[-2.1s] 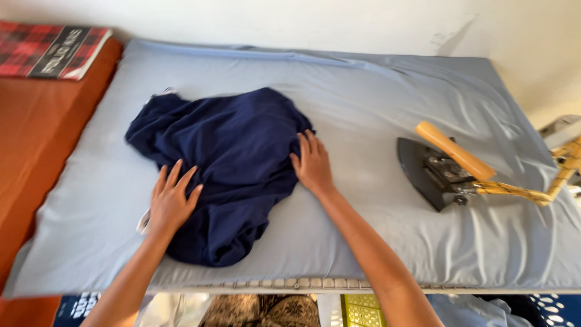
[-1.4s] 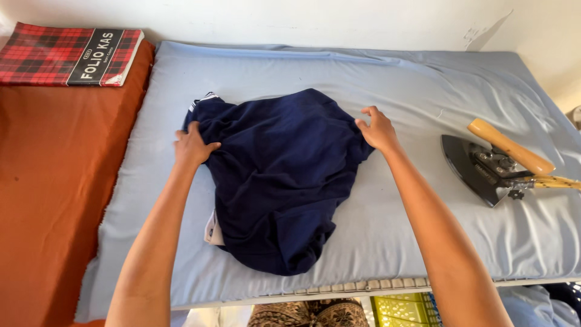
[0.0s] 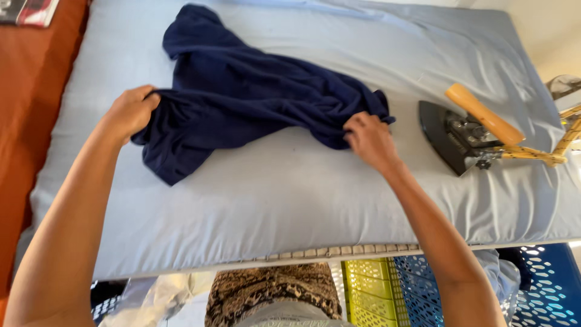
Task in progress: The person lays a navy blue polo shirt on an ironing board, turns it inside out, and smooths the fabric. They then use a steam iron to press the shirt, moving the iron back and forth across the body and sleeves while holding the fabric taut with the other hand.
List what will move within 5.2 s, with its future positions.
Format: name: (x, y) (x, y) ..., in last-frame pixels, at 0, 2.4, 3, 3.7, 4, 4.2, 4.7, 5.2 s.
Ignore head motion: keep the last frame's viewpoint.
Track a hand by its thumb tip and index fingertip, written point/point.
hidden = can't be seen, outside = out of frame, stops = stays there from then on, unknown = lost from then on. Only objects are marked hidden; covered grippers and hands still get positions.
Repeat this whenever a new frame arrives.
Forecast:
navy blue polo shirt: (254, 95) (274, 43) (283, 142) (295, 147) (284, 124) (279, 113) (284, 129) (269, 97)
right hand: (347, 136)/(347, 128) outside (423, 172)/(415, 168) (359, 57)/(360, 51) (356, 51)/(363, 47) (361, 31)/(369, 24) (281, 97)/(280, 72) (231, 119)/(229, 92)

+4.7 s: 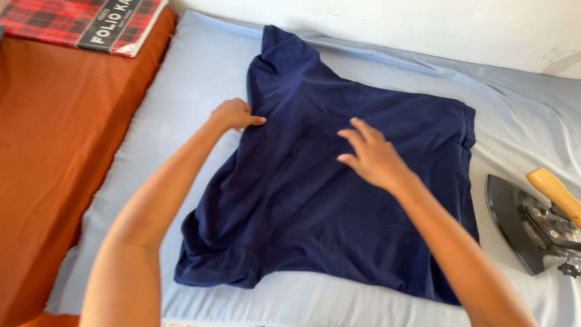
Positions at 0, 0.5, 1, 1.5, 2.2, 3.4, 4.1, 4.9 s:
navy blue polo shirt: (336, 182) (329, 158) (365, 192) (350, 198) (361, 193) (372, 209) (367, 217) (355, 217)
left hand: (261, 115)/(241, 119) (229, 155)/(226, 145) (288, 222)/(300, 203) (290, 166)/(272, 164) (324, 196)/(327, 194) (330, 139)/(323, 132) (330, 148)/(317, 108) (307, 193)/(306, 173)
right hand: (343, 160)/(344, 132) (288, 184)/(290, 154) (274, 133)/(279, 119) (350, 130)/(346, 128) (337, 106)/(341, 104) (347, 114)/(355, 110) (376, 122)/(373, 113) (371, 130)/(380, 112)

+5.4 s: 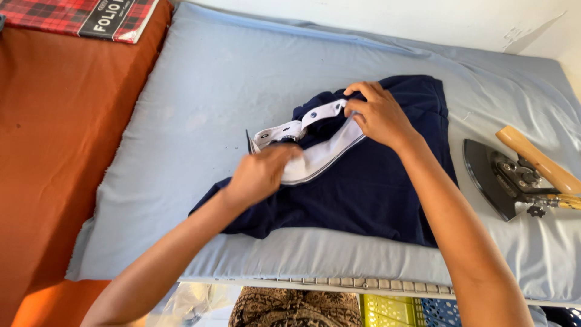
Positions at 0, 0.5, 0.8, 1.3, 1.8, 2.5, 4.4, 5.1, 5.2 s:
navy blue polo shirt: (354, 173) (342, 171) (339, 168) (337, 169) (334, 168) (313, 144) (338, 71) (323, 176) (323, 171)
left hand: (294, 163)/(294, 151) (243, 128)/(248, 134) (226, 130)/(224, 124) (247, 170)/(241, 145) (255, 154)/(250, 147) (194, 131)/(179, 117) (139, 97)/(144, 87) (213, 286)/(212, 246) (240, 225)/(232, 197)
right hand: (355, 115)/(352, 110) (359, 95)/(354, 91) (370, 88)/(364, 82) (354, 108)/(350, 94) (357, 81)/(351, 74) (275, 82)/(265, 57) outside/(566, 70) (463, 287)/(442, 243) (436, 269)/(430, 229)

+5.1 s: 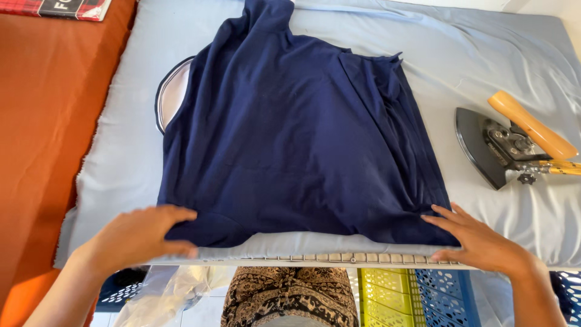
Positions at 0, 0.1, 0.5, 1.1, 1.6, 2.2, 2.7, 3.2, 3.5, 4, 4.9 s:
navy blue polo shirt: (295, 141) (294, 135) (294, 135) (316, 111) (320, 93) (318, 107) (302, 102) (299, 100) (300, 120) stops
left hand: (189, 254)/(189, 216) (211, 194)/(203, 166) (285, 128)/(267, 85) (288, 1)/outside outside outside outside outside (291, 25)/outside (262, 106)/(257, 77) (226, 150)/(215, 127)
right hand: (441, 249)/(424, 208) (414, 233)/(411, 194) (352, 161)/(352, 131) (402, 43)/(409, 47) (465, 30)/(469, 33) (441, 35)/(442, 21) outside outside (329, 26)/outside (467, 171)/(479, 172) (409, 201)/(422, 186)

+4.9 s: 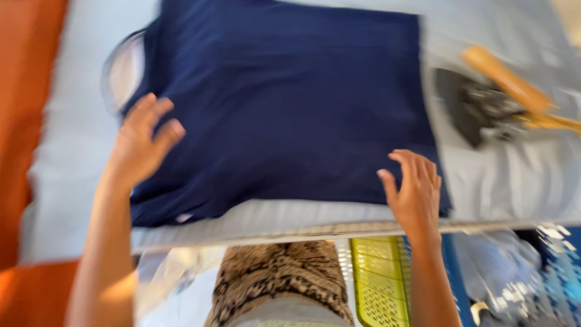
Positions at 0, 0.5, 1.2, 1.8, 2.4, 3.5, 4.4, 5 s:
left hand: (180, 129)/(168, 105) (164, 207)/(149, 191) (162, 202)/(152, 199) (142, 219)/(131, 227) (151, 220)/(136, 201) (161, 107)/(131, 84) (272, 209)/(288, 186) (259, 198)/(267, 186)
right hand: (381, 172)/(393, 155) (189, 205)/(195, 192) (207, 171)/(209, 172) (164, 214)/(160, 203) (174, 215)/(176, 211) (251, 208)/(264, 186) (411, 205)/(416, 200) (425, 217)/(432, 210)

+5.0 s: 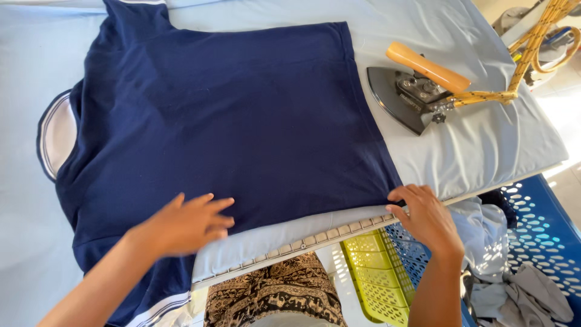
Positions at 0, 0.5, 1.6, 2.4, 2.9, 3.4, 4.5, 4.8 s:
navy blue polo shirt: (222, 136) (227, 121) stops
steam iron with wooden handle: (413, 91) (413, 91) (413, 91) (413, 93) (417, 88) (343, 72) (339, 75) (357, 50)
left hand: (223, 229)/(231, 214) (157, 70)/(135, 51) (218, 54)/(196, 33) (273, 109)/(268, 77) (275, 124)/(268, 85) (247, 81)/(243, 61) (238, 90)/(220, 63) (238, 97)/(221, 69)
right hand: (388, 209)/(393, 200) (272, 106)/(268, 82) (332, 52)/(339, 35) (418, 72)/(436, 57) (426, 71)/(443, 57) (347, 54)/(360, 48) (345, 55)/(351, 24) (367, 31)/(383, 1)

